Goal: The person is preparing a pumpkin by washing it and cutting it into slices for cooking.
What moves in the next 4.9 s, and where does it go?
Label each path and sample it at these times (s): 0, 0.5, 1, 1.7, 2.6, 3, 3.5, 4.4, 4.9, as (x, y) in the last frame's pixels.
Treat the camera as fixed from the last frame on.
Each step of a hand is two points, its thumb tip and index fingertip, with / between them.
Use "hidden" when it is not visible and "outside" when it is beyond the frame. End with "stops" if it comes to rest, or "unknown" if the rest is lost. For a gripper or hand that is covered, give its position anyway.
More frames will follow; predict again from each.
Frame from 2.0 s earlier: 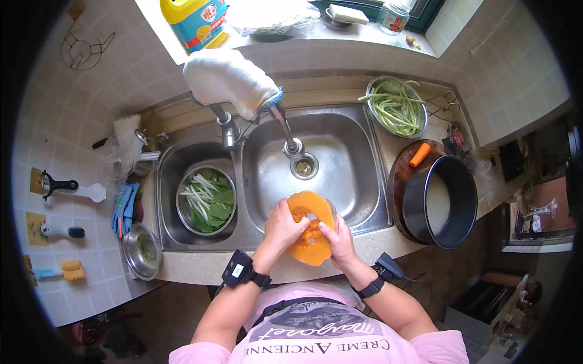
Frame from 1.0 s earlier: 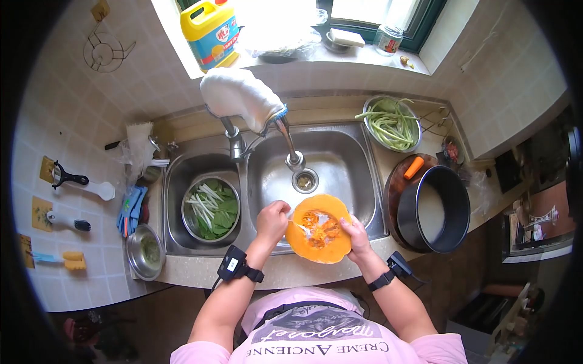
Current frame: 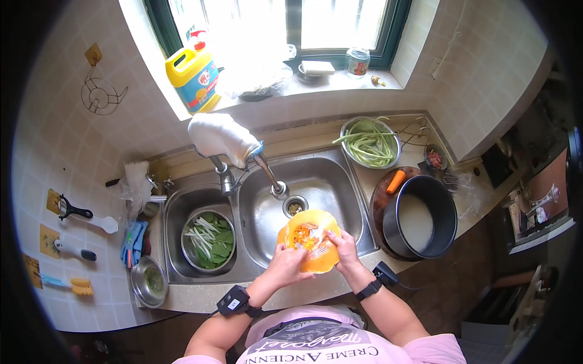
orange pumpkin ring slice: (311, 240) (309, 237) (311, 233) (306, 230) (296, 230) (298, 234) (297, 234) (294, 240) (290, 249)
clear plastic wrap: (311, 244) (309, 246) (305, 242) (306, 241) (303, 230) (306, 235) (308, 237) (317, 240) (304, 249)
clump of pumpkin seeds and pulp: (306, 237) (305, 236) (311, 231) (308, 226) (293, 230) (296, 233) (296, 232) (294, 239) (291, 249)
left hand: (314, 276)/(304, 259) (309, 274)/(292, 271) (274, 241)/(277, 246) (304, 255)/(310, 246) (286, 243)/(288, 238) (292, 248)/(293, 243) (291, 249)/(291, 244) (284, 253)/(286, 250) (282, 264)/(282, 258)
right hand: (328, 232)/(324, 229) (331, 229)/(327, 226) (336, 225)/(330, 222) (336, 225)/(322, 222) (303, 259)/(305, 257) (311, 259)/(309, 258) (310, 259)/(308, 257) (341, 232)/(340, 232) (300, 238)/(303, 232)

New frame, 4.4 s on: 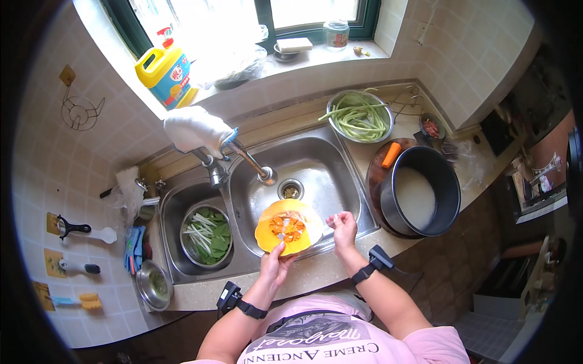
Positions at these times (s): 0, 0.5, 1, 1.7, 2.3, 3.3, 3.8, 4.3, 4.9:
orange pumpkin ring slice: (288, 227) (284, 237) (289, 243) (274, 236) (249, 224) (257, 230) (267, 231) (244, 261) (205, 323)
clear plastic wrap: (312, 226) (297, 237) (297, 240) (315, 224) (312, 237) (335, 205) (336, 220) (313, 254) (256, 338)
clump of pumpkin seeds and pulp: (287, 227) (285, 237) (290, 242) (277, 235) (250, 223) (257, 230) (268, 230) (245, 259) (207, 323)
left hand: (278, 243)/(281, 239) (277, 254)/(277, 247) (283, 256)/(283, 250) (263, 255)/(263, 247) (241, 243)/(241, 235) (243, 248)/(246, 239) (253, 246)/(256, 238) (236, 283)/(235, 271) (207, 344)/(204, 332)
right hand: (336, 214)/(335, 215) (292, 226)/(294, 219) (287, 217)/(287, 213) (319, 196)/(317, 196) (328, 231)/(328, 231) (342, 210)/(343, 208) (350, 227)/(349, 226) (331, 257)/(333, 257) (261, 333)/(260, 332)

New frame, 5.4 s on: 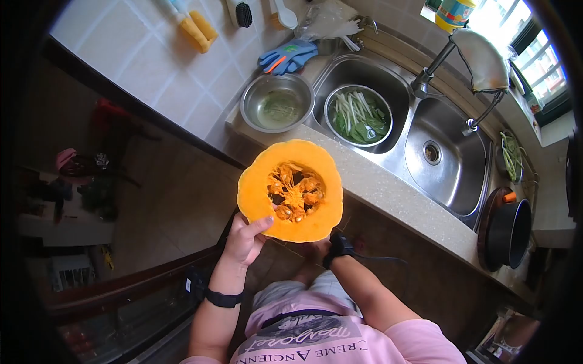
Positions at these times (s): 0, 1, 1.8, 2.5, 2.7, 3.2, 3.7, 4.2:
orange pumpkin ring slice: (291, 191) (461, 194) (482, 173) (473, 162) (472, 163) (470, 169) (469, 181) (476, 180)
clump of pumpkin seeds and pulp: (294, 192) (461, 195) (484, 172) (467, 163) (470, 163) (476, 163) (458, 149) (449, 151)
left hand: (268, 221)/(268, 202) (451, 206)/(447, 189) (490, 181)/(485, 170) (478, 162)/(472, 167) (481, 164)/(475, 168) (476, 148)/(476, 157) (457, 132)/(459, 143) (450, 135)/(450, 145)
right hand: (301, 225)/(303, 216) (502, 259)/(499, 257) (493, 186)/(487, 184) (484, 173)/(482, 173) (486, 173)/(483, 174) (486, 176)/(479, 178) (485, 189)/(478, 190) (493, 190)/(485, 188)

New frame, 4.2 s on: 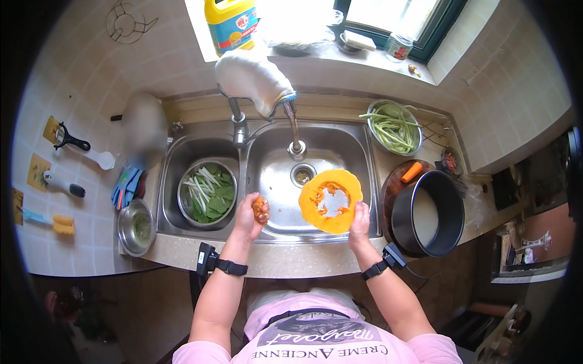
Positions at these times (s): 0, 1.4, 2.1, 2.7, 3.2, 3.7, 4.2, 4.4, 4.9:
orange pumpkin ring slice: (331, 201) (324, 203) (321, 206) (316, 208) (323, 195) (324, 191) (314, 194) (313, 195) (320, 195)
clump of pumpkin seeds and pulp: (260, 210) (204, 294) hidden hidden hidden hidden hidden hidden hidden
left hand: (256, 193)/(259, 204) (198, 291)/(201, 289) (197, 288)/(200, 285) (171, 275)/(179, 275) (295, 190)/(309, 195) (301, 177)/(315, 178) (298, 186)/(304, 188) (299, 182)/(303, 188) (297, 195)/(299, 197)
right hand: (360, 201)/(352, 201) (351, 198)/(343, 197) (346, 202)/(339, 201) (342, 208)/(334, 204) (347, 197)/(345, 192) (329, 211)/(337, 194) (317, 210)/(327, 196) (322, 203)/(330, 191) (331, 194)/(337, 186)

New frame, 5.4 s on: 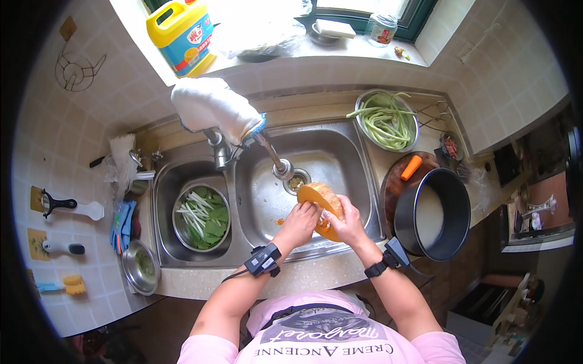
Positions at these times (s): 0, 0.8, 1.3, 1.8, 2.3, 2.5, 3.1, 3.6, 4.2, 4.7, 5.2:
orange pumpkin ring slice: (322, 210) (320, 208) (319, 205) (317, 204) (323, 193) (321, 196) (319, 194) (315, 192) (310, 185) (306, 187) (303, 187)
left hand: (312, 222)/(319, 209) (316, 220)/(307, 224) (311, 206)/(297, 208) (307, 200)/(302, 205) (292, 227)/(291, 221) (292, 213)/(287, 218) (233, 146)/(230, 157) (232, 148)/(229, 156) (299, 181)/(293, 174) (293, 182)/(290, 181) (292, 170)/(298, 172)
right hand: (326, 211)/(334, 197) (333, 202)/(335, 195) (327, 203)/(334, 194) (320, 205)/(330, 195) (330, 193)/(338, 184) (327, 195)/(337, 186) (324, 192)/(333, 185) (320, 190)/(329, 183) (317, 183)/(323, 176) (313, 183)/(319, 177) (303, 189)/(311, 181)

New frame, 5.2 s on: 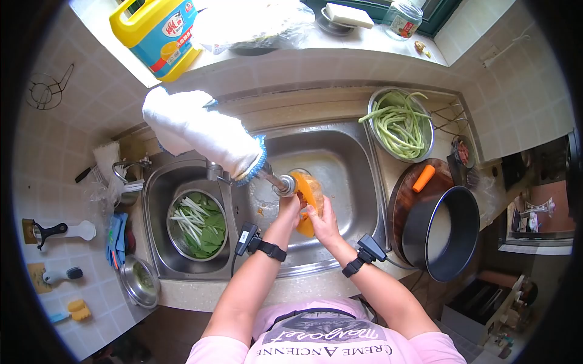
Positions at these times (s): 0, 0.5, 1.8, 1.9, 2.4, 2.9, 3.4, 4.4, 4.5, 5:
orange pumpkin ring slice: (307, 200) (296, 198) (293, 188) (294, 189) (303, 187) (303, 189) (313, 187) (313, 191) stops
left hand: (294, 181)/(301, 181) (300, 188)/(307, 191) (303, 188)/(307, 189) (304, 188)/(308, 190) (288, 195)/(288, 194) (307, 205)/(304, 206) (278, 200)/(275, 200) (280, 200)/(275, 197) (291, 202)/(282, 200) (282, 199)/(289, 203)
right hand: (307, 206)/(316, 194) (313, 195)/(311, 192) (308, 186)/(307, 184) (309, 186)/(308, 185) (323, 182)/(319, 183) (324, 182)/(318, 182) (337, 182)/(330, 180) (333, 186)/(329, 184) stops

